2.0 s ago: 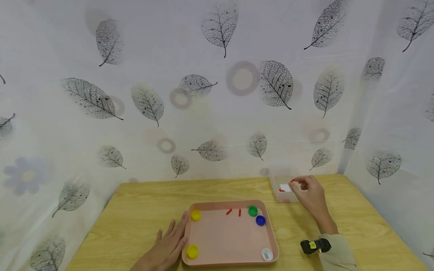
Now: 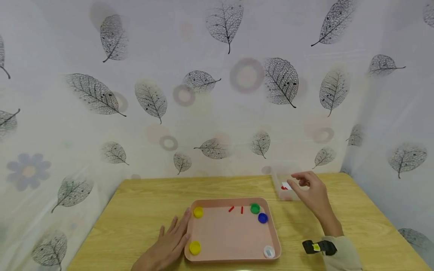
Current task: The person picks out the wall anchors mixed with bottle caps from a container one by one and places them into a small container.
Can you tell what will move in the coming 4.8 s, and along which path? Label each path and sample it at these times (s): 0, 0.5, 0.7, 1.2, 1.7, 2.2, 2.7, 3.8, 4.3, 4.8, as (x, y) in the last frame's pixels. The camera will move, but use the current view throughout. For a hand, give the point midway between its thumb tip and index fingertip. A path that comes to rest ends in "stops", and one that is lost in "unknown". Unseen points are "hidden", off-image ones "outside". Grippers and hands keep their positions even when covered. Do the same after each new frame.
right hand: (290, 180) (263, 188) (253, 191) (244, 200) (241, 211) (241, 214) (242, 212) (238, 210) (241, 208) (246, 205)

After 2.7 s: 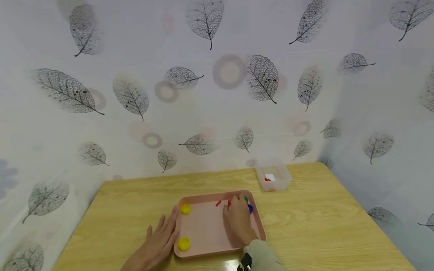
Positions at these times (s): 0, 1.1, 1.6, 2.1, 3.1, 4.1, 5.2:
red wall anchor: (229, 203) (223, 201) (225, 200) (229, 197) (245, 184) (265, 172) (277, 172)
right hand: (227, 207) (224, 205) (226, 204) (231, 200) (249, 188) (267, 176) (280, 176)

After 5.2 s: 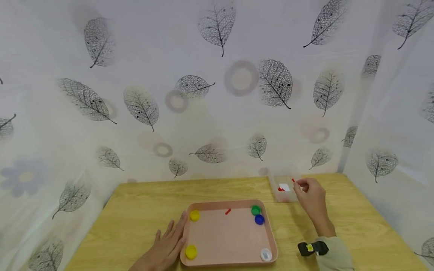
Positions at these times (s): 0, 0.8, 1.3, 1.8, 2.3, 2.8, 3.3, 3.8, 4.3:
right hand: (297, 185) (297, 185) (296, 184) (283, 185) (260, 193) (242, 202) (232, 208) (230, 212) (228, 213)

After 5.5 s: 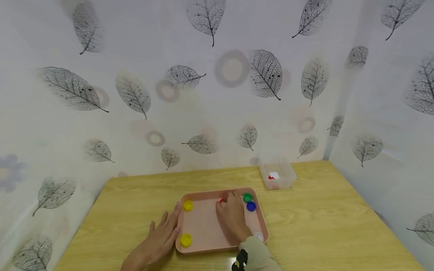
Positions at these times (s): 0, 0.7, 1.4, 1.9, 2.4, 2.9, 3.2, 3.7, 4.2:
red wall anchor: (222, 201) (220, 201) (219, 198) (222, 195) (227, 190) (237, 182) (242, 179) (250, 174) (257, 169)
right hand: (220, 202) (219, 204) (218, 202) (222, 199) (227, 194) (236, 185) (242, 182) (251, 177) (258, 172)

